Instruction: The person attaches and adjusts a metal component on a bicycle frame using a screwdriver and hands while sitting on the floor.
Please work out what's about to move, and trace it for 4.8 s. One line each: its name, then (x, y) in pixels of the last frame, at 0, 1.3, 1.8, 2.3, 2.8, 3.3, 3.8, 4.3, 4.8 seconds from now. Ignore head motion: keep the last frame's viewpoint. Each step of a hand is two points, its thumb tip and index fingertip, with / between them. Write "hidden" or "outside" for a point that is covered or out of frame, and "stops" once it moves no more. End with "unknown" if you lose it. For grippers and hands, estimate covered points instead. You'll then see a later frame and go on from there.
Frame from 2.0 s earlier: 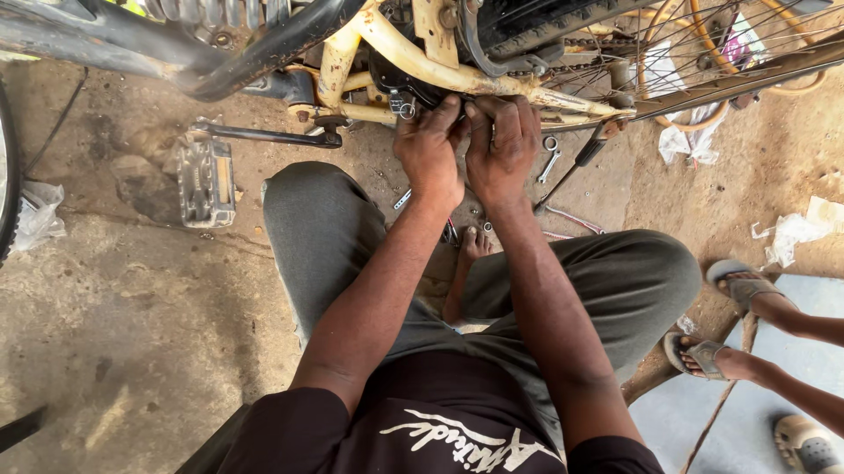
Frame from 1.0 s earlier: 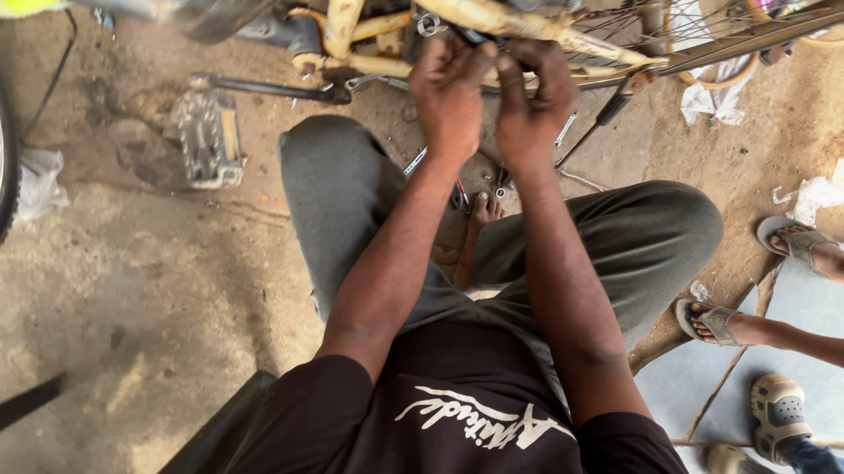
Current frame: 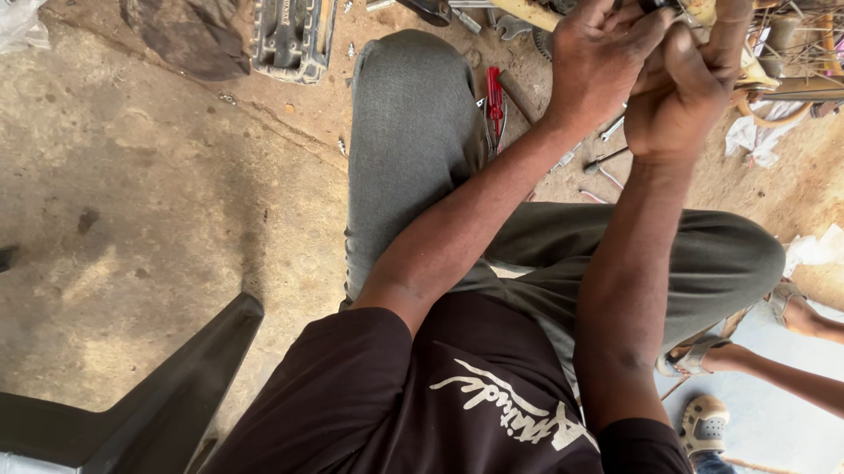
black and silver metal bicycle component: (655, 5) outside outside outside outside outside outside outside outside
left hand: (664, 13)/(660, 10) (691, 12)/outside (664, 27)/(656, 18) (665, 30)/outside (650, 21)/outside (649, 16)/(638, 6) (660, 14)/(652, 7) (662, 9)/outside outside/(617, 14)
right hand: (682, 36)/outside outside (720, 35)/(725, 11) (733, 23)/outside (720, 17)/outside (716, 24)/outside (688, 17)/outside (696, 16)/outside (695, 15)/outside

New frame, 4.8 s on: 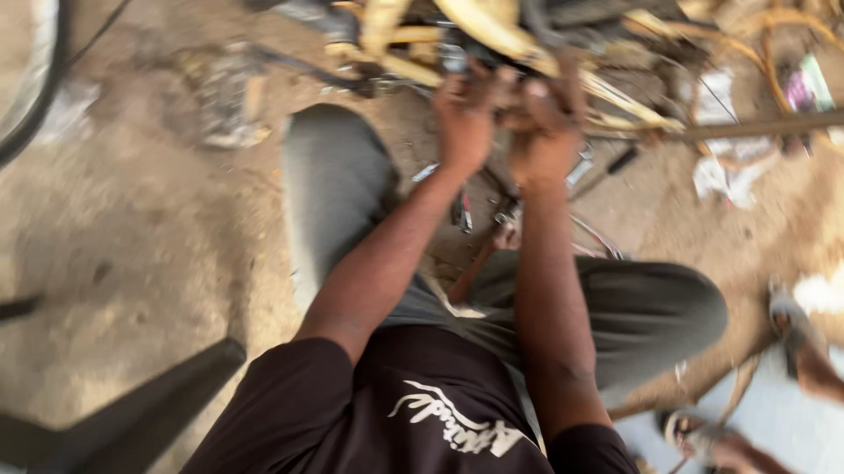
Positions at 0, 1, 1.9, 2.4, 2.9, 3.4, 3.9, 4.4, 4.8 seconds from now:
black and silver metal bicycle component: (480, 57) (460, 83) stops
small silver bolt: hidden hidden hidden hidden (198, 149) hidden hidden hidden (494, 165)
left hand: (504, 74)/(493, 86) (242, 141)/(249, 137) (246, 33)/(229, 6) (227, 65)/(228, 60) (196, 151)/(191, 143) (370, 174)/(359, 153) (524, 182)/(527, 160) (512, 165)/(515, 152) (490, 164)/(494, 151)
right hand: (533, 86)/(558, 42) (639, 13)/(642, 22) unknown

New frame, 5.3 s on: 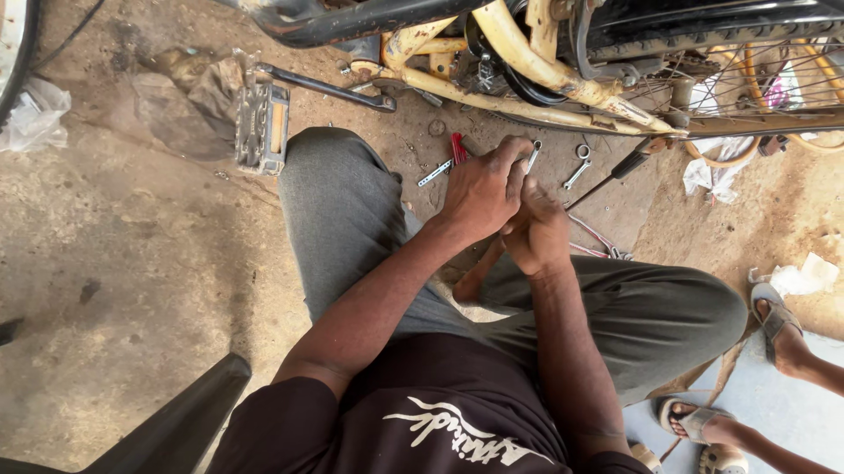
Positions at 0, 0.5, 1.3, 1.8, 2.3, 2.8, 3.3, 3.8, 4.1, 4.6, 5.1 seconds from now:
small silver bolt: (530, 163) (534, 166) (560, 90) (567, 76) (576, 80) (582, 81) (578, 80) (584, 81) (573, 79) (575, 78) (580, 76)
left hand: (523, 162)/(525, 146) (535, 149)/(524, 130) (537, 97)/(539, 82) (539, 92)/(544, 79) (551, 97)/(550, 87) (554, 99)/(550, 96) (550, 99)/(548, 88) (553, 102)/(552, 94) (549, 95)/(546, 88) (555, 92)/(556, 79) (550, 96)/(553, 88)
right hand: (532, 180)/(521, 175) (534, 173)/(539, 156) (553, 103)/(567, 110) (560, 93)/(563, 111) (571, 96)/(567, 117) (576, 95)/(571, 118) (569, 93)/(572, 122) (570, 97)/(600, 68) (564, 106)/(591, 77) (563, 104)/(598, 56) (574, 99)/(575, 127)

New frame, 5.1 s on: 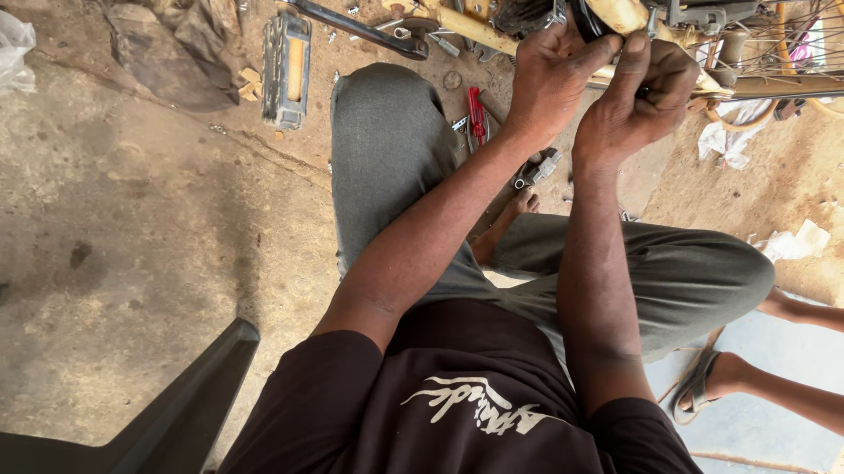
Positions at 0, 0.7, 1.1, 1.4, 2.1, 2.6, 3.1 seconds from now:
small silver bolt: (651, 22) (658, 21) (662, 26) (662, 27) (657, 24) (653, 23) (672, 31)
left hand: (608, 47)/(610, 38) (616, 46)/(609, 56) (618, 47)/(611, 61) (619, 43)/(606, 62) (611, 52)/(610, 47) (617, 35)/(611, 27) (614, 60)/(610, 26)
right hand: (643, 48)/(636, 81) (656, 47)/(643, 66) (662, 50)/(647, 67) (656, 54)/(637, 72) (656, 53)/(688, 2) (651, 35)/(646, 42) (669, 51)/(651, 75)

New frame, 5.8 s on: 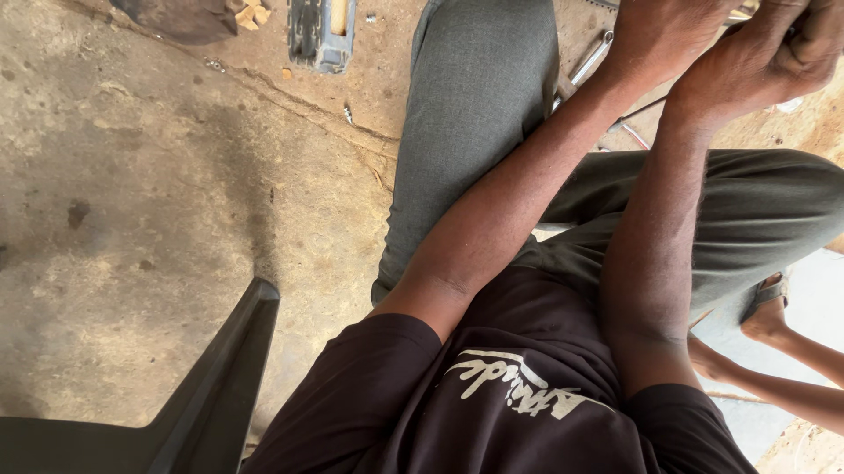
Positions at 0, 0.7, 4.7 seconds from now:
right hand: outside/(756, 42) outside/(767, 20) outside

